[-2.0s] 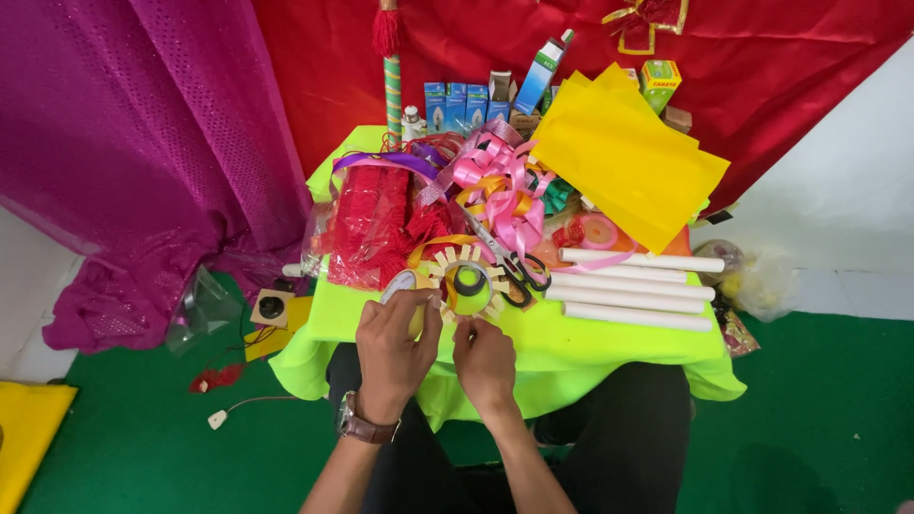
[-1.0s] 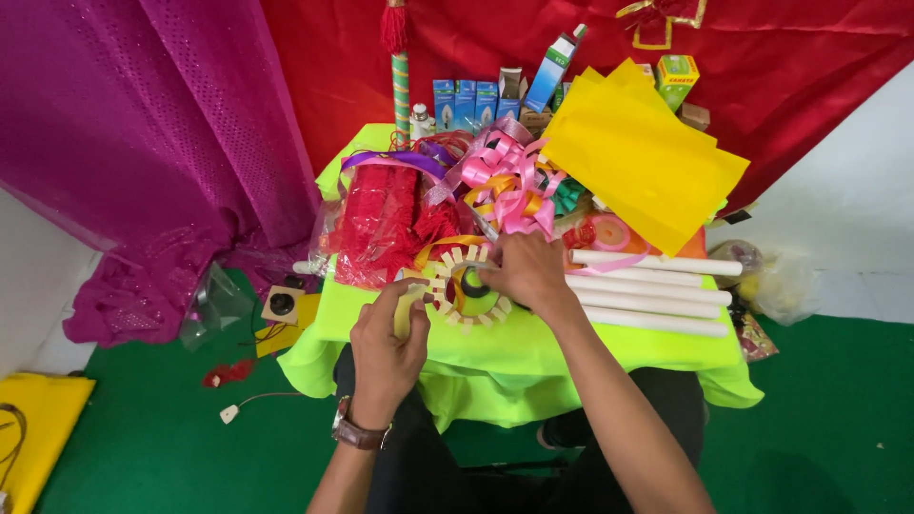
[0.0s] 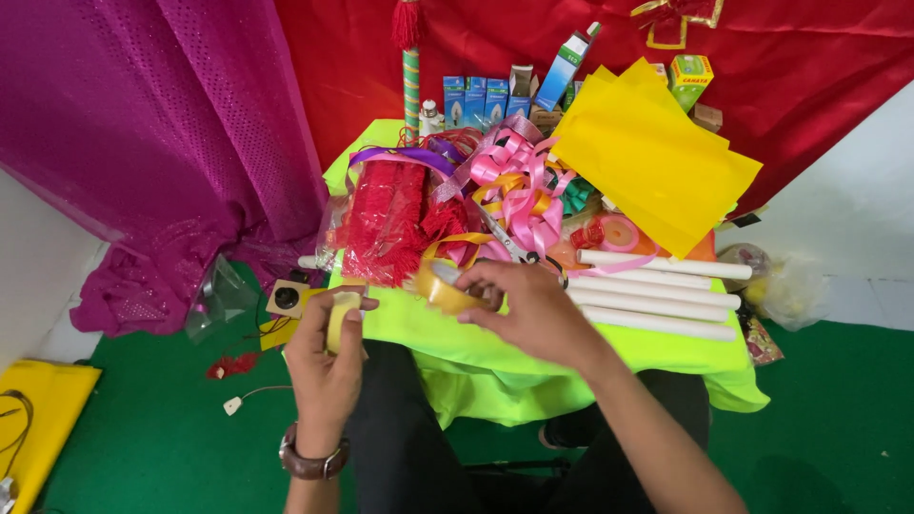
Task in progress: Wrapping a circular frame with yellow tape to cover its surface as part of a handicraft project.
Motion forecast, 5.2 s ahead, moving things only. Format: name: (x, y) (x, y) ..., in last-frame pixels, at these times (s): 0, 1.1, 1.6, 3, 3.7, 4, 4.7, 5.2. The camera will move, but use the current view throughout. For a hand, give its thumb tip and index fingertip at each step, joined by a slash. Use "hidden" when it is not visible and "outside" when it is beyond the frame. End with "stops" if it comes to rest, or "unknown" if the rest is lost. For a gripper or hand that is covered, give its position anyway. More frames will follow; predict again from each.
yellow tape roll: (341, 320) (314, 330) (472, 250) (487, 215) (456, 290) (459, 289) (513, 338) (526, 358)
circular frame with tape tabs: (450, 288) (422, 307) (608, 309) (520, 315) stops
black-handled scissors: (511, 246) (511, 246) (535, 274) (520, 249) stops
left hand: (356, 314)/(358, 296) (320, 338)/(323, 307) (544, 315)/(509, 239) (484, 229)/(493, 193) (454, 303)/(481, 271) (456, 300)/(482, 267) (516, 360)/(533, 314) (536, 380)/(550, 337)
right hand: (466, 321)/(459, 295) (434, 361)/(423, 337) (595, 362)/(600, 338) (530, 359)/(531, 321) (534, 276)/(531, 275) (540, 201)/(539, 199) (523, 336)/(529, 314) (545, 354)/(547, 346)

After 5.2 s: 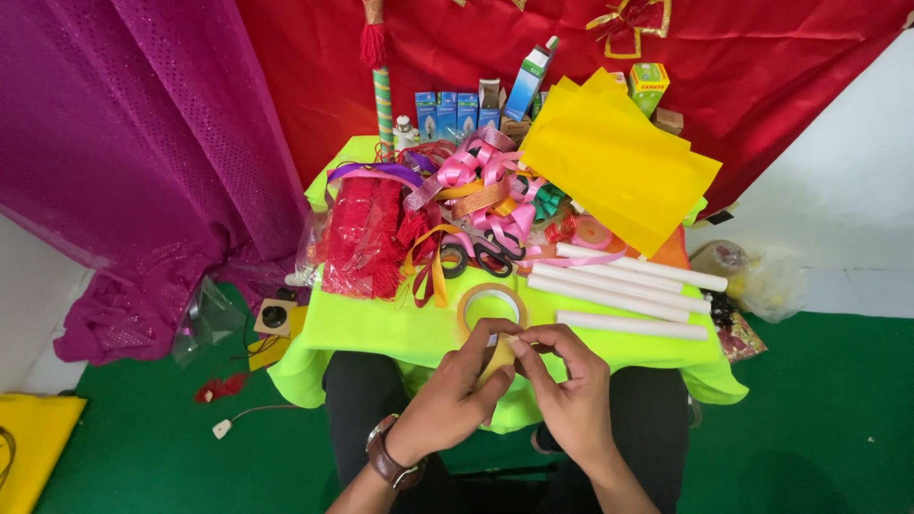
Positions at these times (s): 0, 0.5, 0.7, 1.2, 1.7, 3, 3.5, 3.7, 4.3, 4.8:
yellow tape roll: (497, 357) (474, 352) (456, 346) (455, 353) (458, 376) (466, 370) (462, 358) (458, 354) (434, 361) (442, 367)
left hand: (507, 377)/(519, 334) (506, 364)/(508, 348) (504, 358)/(502, 354) (506, 376)/(500, 372) (490, 408)/(489, 396) (496, 388)/(492, 374) (497, 379)/(498, 372) (489, 371)/(489, 366) (461, 366)/(455, 361) (469, 369)/(462, 361)
right hand: (516, 351)/(518, 344) (527, 359)/(528, 348) (525, 364)/(524, 342) (523, 381)/(522, 365) (508, 406)/(507, 403) (508, 386)/(509, 375) (508, 371)/(505, 376) (524, 354)/(517, 357) (523, 341)/(520, 347) (519, 337)/(545, 362)

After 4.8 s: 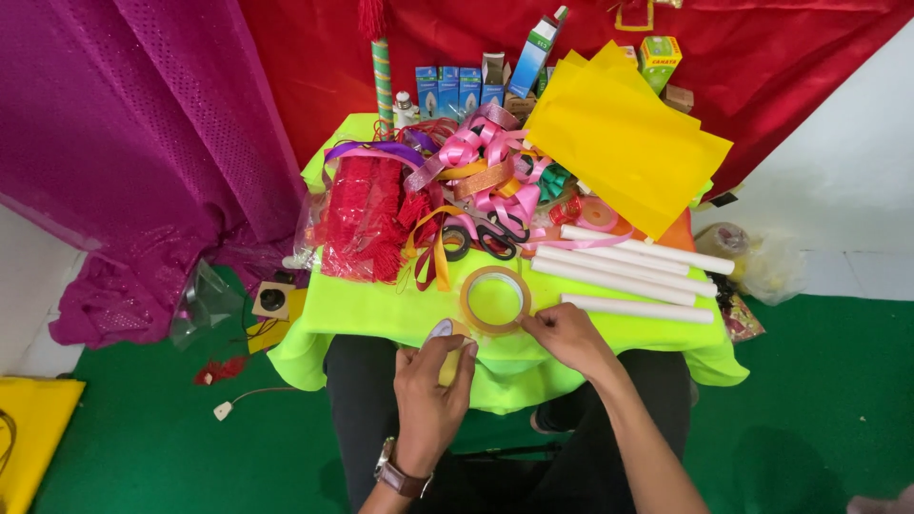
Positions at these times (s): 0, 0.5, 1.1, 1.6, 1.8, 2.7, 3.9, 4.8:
yellow tape roll: (446, 350) (490, 337) (499, 335) (477, 331) (469, 329) (476, 332) (484, 333) (438, 320)
left hand: (474, 353)/(466, 344) (492, 348)/(504, 324) (508, 349)/(518, 313) (511, 341)/(513, 328) (511, 339)/(512, 329) (510, 360)/(500, 354) (509, 348)/(512, 332) (467, 329)/(467, 320)
right hand: (523, 320)/(548, 345) (514, 335)/(517, 321) (520, 336)/(524, 324) (523, 342)/(526, 327) (529, 341)/(529, 318) (524, 358)/(527, 352) (521, 338)/(519, 334) (532, 312)/(529, 315)

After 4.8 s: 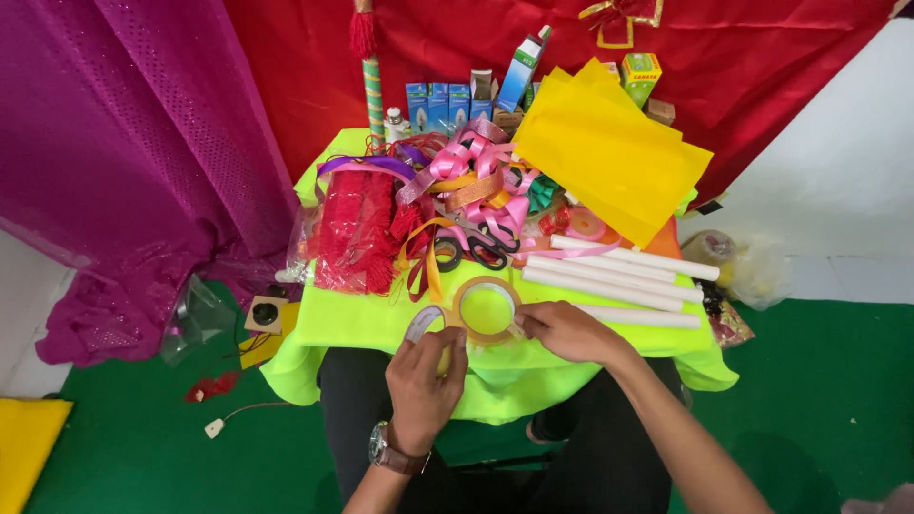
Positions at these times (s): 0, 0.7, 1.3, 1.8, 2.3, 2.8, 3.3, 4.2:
yellow tape roll: (431, 334) (438, 336) (475, 341) (481, 337) (463, 337) (463, 338) (460, 331) (478, 344)
left hand: (460, 342)/(460, 334) (466, 344)/(466, 335) (478, 350)/(488, 305) (497, 358)/(508, 320) (497, 344)/(495, 344) (506, 349)/(502, 344) (499, 353)/(508, 339) (507, 353)/(507, 346)
right hand: (524, 325)/(521, 327) (523, 326)/(540, 333) (496, 339)/(499, 329) (505, 342)/(511, 333) (513, 346)/(516, 329) (522, 354)/(520, 335) (517, 362)/(518, 351) (522, 356)/(523, 344)

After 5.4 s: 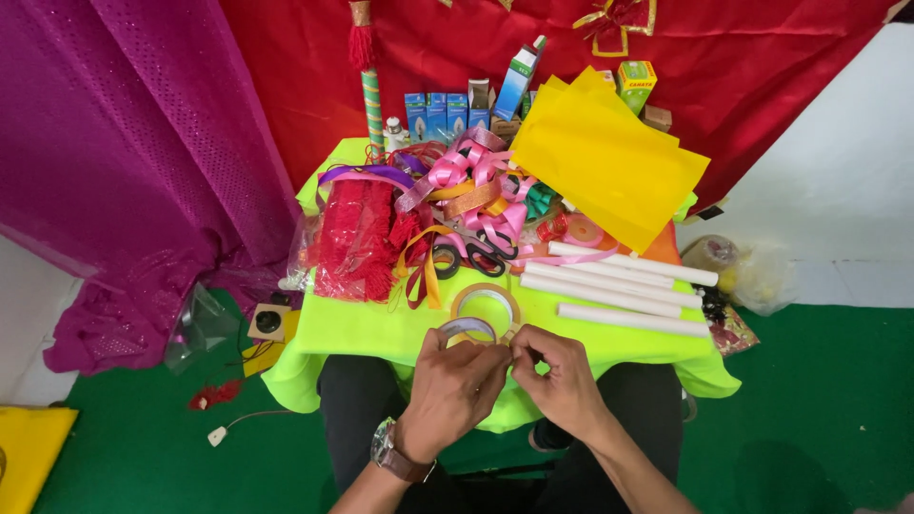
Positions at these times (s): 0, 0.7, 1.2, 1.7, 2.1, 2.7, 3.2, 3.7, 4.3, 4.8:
yellow tape roll: (467, 340) (477, 349) (473, 346) (465, 340) (442, 341) (436, 348) (441, 347) (456, 350) (486, 348) (463, 350)
left hand: (503, 360)/(509, 351) (505, 360)/(503, 344) (504, 359)/(502, 344) (505, 354)/(505, 348) (473, 349)/(472, 342) (465, 355)/(461, 345) (470, 355)/(466, 346) (474, 346)/(477, 324) (493, 371)/(501, 323) (496, 365)/(497, 357)
right hand: (519, 363)/(518, 361) (515, 358)/(516, 346) (514, 356)/(512, 349) (512, 343)/(505, 350) (524, 320)/(521, 326) (526, 316)/(526, 325) (524, 315)/(533, 324) (519, 300)/(513, 306) (506, 347)/(509, 337) (516, 361)/(518, 351)

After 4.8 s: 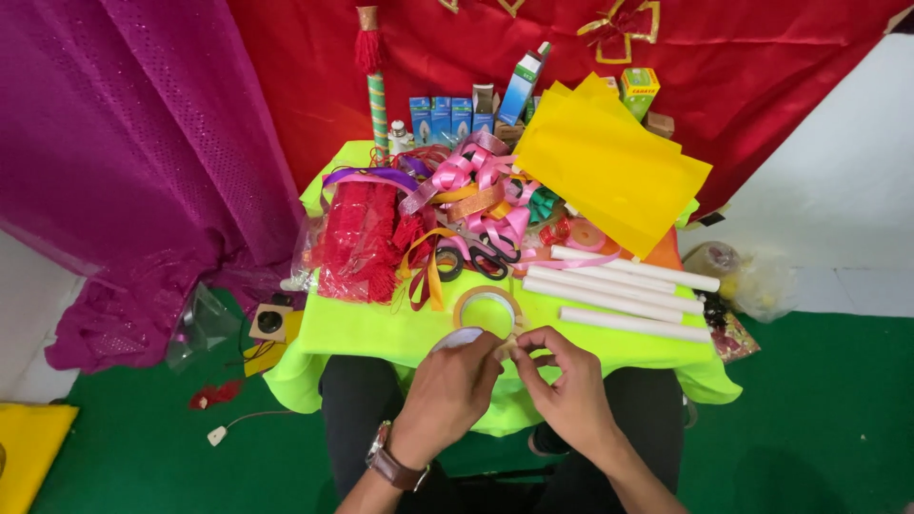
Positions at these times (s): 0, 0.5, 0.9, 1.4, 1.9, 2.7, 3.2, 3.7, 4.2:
right hand: (515, 359)/(517, 349) (517, 361)/(512, 340) (516, 366)/(514, 349) (521, 375)/(519, 367) (516, 356)/(514, 360) (511, 355)/(512, 347) (511, 357)/(510, 353) (512, 359)/(513, 358) (513, 334)/(506, 346)

